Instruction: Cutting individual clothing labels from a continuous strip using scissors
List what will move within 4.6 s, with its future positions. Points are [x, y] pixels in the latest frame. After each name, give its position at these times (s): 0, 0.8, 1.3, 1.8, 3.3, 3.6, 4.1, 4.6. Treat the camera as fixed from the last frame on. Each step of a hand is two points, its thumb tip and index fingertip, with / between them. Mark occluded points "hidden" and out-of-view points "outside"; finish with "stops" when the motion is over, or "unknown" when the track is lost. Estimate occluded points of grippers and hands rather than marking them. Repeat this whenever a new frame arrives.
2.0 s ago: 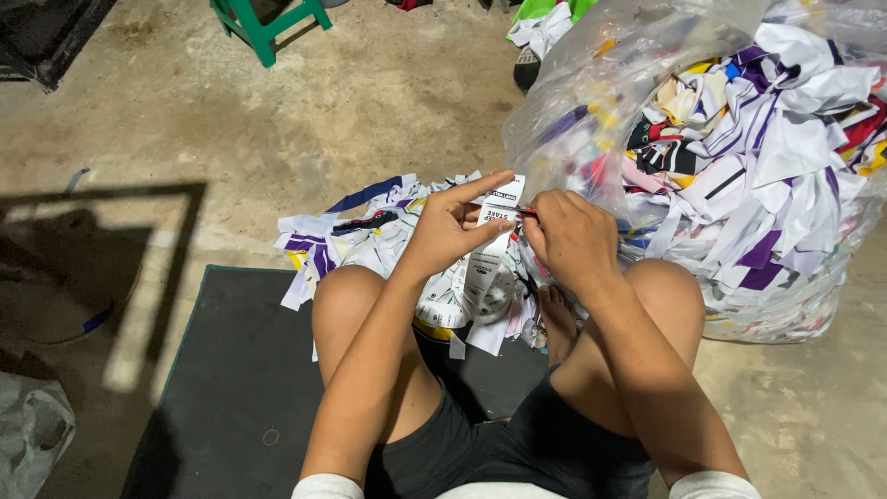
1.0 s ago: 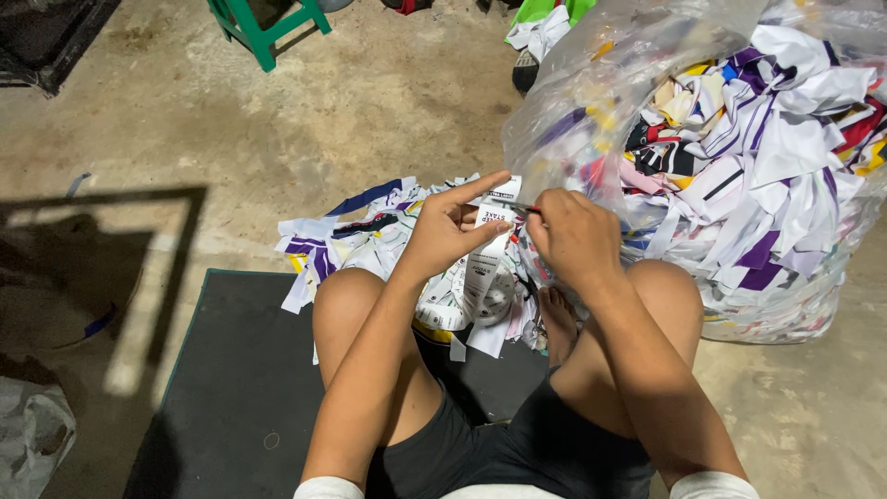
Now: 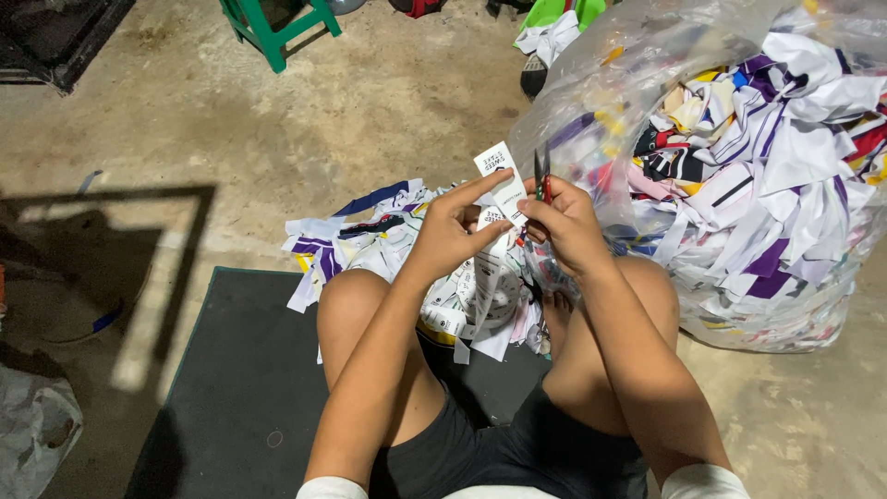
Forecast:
red and green thread snips: [542, 180] [533, 192] [513, 289] [504, 285] [636, 149] [580, 165] [609, 161] [644, 174]
long white printed label strip: [488, 255] [448, 247] [426, 264] [435, 259] [541, 226] [511, 197] [522, 233] [533, 188]
left hand: [510, 225]/[509, 172] [459, 244]/[448, 190] [436, 263]/[432, 238] [445, 255]/[442, 234] [508, 205]/[495, 152] [517, 210]/[509, 153] [501, 249]/[502, 192] [486, 228]/[479, 167]
right hand: [519, 203]/[521, 193] [518, 208]/[522, 206] [504, 301]/[508, 301] [507, 298]/[508, 295] [589, 159]/[593, 161] [537, 179]/[538, 174] [563, 170]/[564, 168] [603, 162]/[606, 161]

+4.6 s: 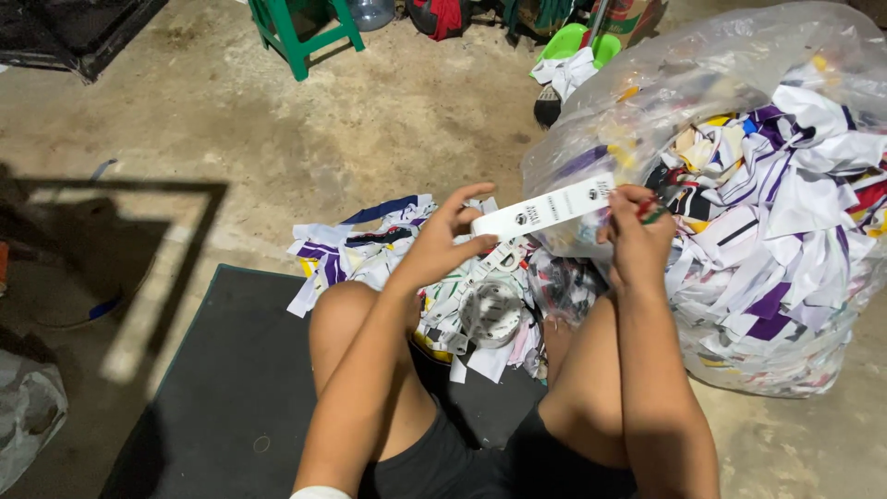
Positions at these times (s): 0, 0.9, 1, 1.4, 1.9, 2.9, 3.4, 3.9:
red and green thread snips: [651, 208] [788, 211] [760, 204] [719, 130] [684, 132] [622, 157] [605, 162] [634, 161]
long white printed label strip: [543, 212] [483, 212] [479, 194] [502, 168] [499, 197] [548, 207] [531, 203] [537, 202]
left hand: [497, 247]/[494, 188] [229, 236]/[216, 191] [272, 227]/[219, 180] [334, 180]/[327, 180] [413, 210]/[383, 184] [548, 217]/[551, 188] [532, 215]/[530, 193] [526, 226]/[529, 181]
right hand: [612, 193]/[615, 192] [735, 194]/[734, 205] [727, 178]/[733, 188] [699, 139]/[695, 149] [646, 142]/[648, 141] [573, 167]/[576, 165] [558, 178]/[562, 169] [579, 162]/[581, 158]

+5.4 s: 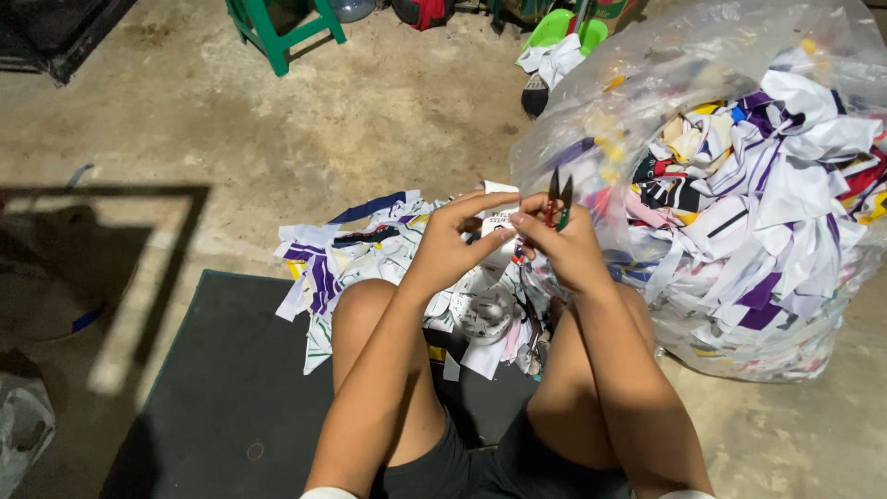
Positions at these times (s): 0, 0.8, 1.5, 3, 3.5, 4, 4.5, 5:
red and green thread snips: [559, 202] [551, 218] [557, 220] [560, 226] [550, 220] [568, 232] [576, 224] [569, 217]
long white printed label strip: [499, 229] [496, 252] [500, 242] [500, 245] [479, 228] [504, 230] [525, 251] [493, 254]
left hand: [511, 234]/[517, 196] [503, 246]/[510, 214] [498, 249]/[503, 215] [506, 246]/[515, 218] [480, 235]/[482, 188] [492, 265]/[505, 203] [518, 272]/[532, 224] [499, 252]/[506, 218]
right hand: [516, 218]/[517, 214] [512, 236]/[517, 232] [516, 242]/[521, 237] [519, 246]/[525, 239] [544, 226]/[543, 215] [533, 242]/[538, 217] [540, 227]/[547, 223] [548, 223]/[556, 211]

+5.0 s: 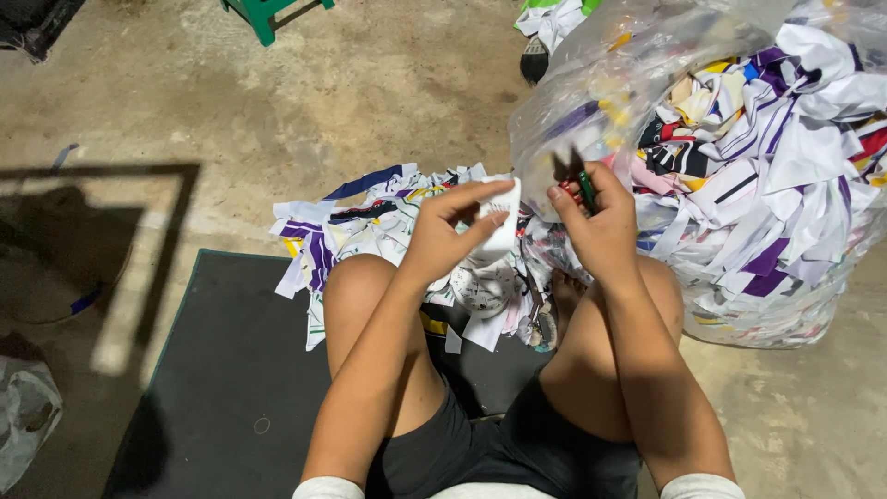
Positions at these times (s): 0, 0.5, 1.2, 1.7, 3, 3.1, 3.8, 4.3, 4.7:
red and green thread snips: [577, 182] [533, 205] stops
right hand: [554, 188]/[563, 176] [537, 204]/[539, 202] [534, 212]/[538, 206] [541, 215]/[551, 210] stops

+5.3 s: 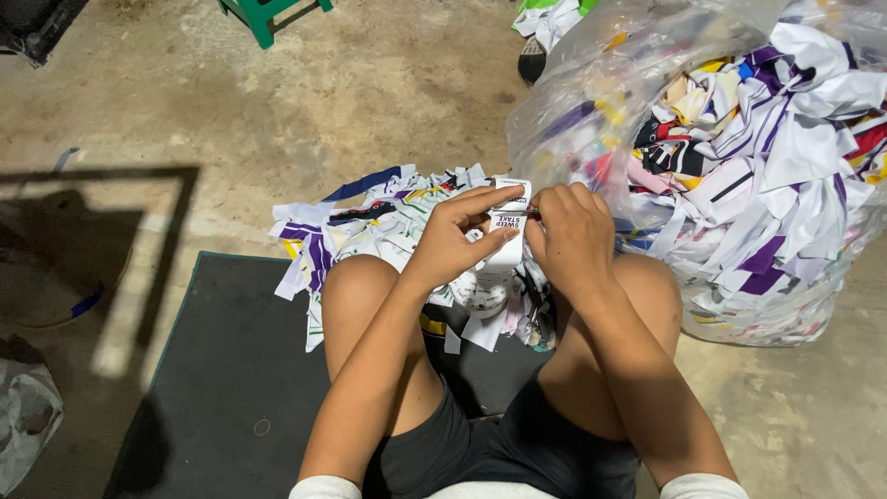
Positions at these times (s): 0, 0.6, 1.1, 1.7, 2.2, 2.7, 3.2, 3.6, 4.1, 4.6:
red and green thread snips: [531, 213] [528, 212] [526, 210] [564, 193] [556, 206] [558, 172] [512, 247] [509, 275] [490, 269] [516, 162]
long white printed label strip: [507, 230] [507, 230] [507, 230] [507, 239] [496, 248] [479, 226] [402, 214] [391, 222] [406, 226] [463, 201]
single white clothing label: hidden hidden hidden [510, 179] [508, 201] [508, 176] [491, 235] hidden hidden hidden
left hand: [514, 231]/[520, 187] [513, 230]/[518, 185] [515, 232]/[520, 184] [516, 232]/[517, 172] [506, 229]/[504, 175] [487, 213]/[473, 161] [396, 197]/[368, 171] [388, 199]/[367, 182] [403, 207]/[390, 193] [472, 198]/[451, 160]
right hand: [529, 218]/[538, 211] [531, 216]/[537, 211] [530, 214]/[537, 211] [536, 198]/[540, 187] [532, 227]/[534, 228] [532, 188]/[539, 185] [503, 256]/[506, 260] [494, 279]/[499, 280] [470, 270]/[473, 274] [476, 183]/[472, 164]

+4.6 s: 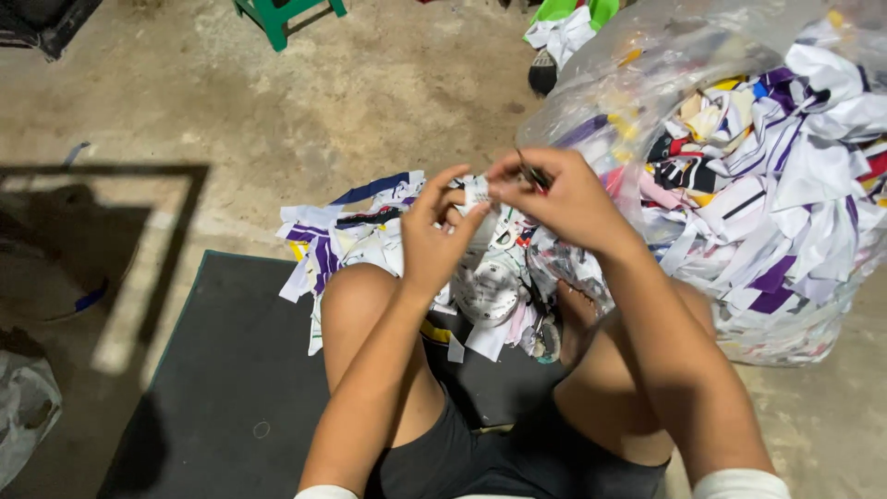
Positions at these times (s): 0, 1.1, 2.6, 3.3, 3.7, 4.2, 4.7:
red and green thread snips: [532, 173] [699, 169] [585, 217] [703, 187] [744, 188] [778, 191] [815, 211]
long white printed label strip: [477, 211] [525, 188] [514, 224] [529, 192] [529, 183] [559, 211] [566, 194]
left hand: [485, 208]/[466, 169] [438, 201]/[426, 162] [503, 237]/[498, 195] [438, 210]/[433, 165] [412, 203]/[412, 192] [393, 233]/[389, 254] [355, 204]/[375, 207]
right hand: [492, 193]/[488, 174] [638, 163]/[647, 157] [545, 215]/[545, 198] [650, 175]/[650, 164] [688, 167]/[689, 162] [727, 185]/[726, 181] [773, 190]/[772, 201]

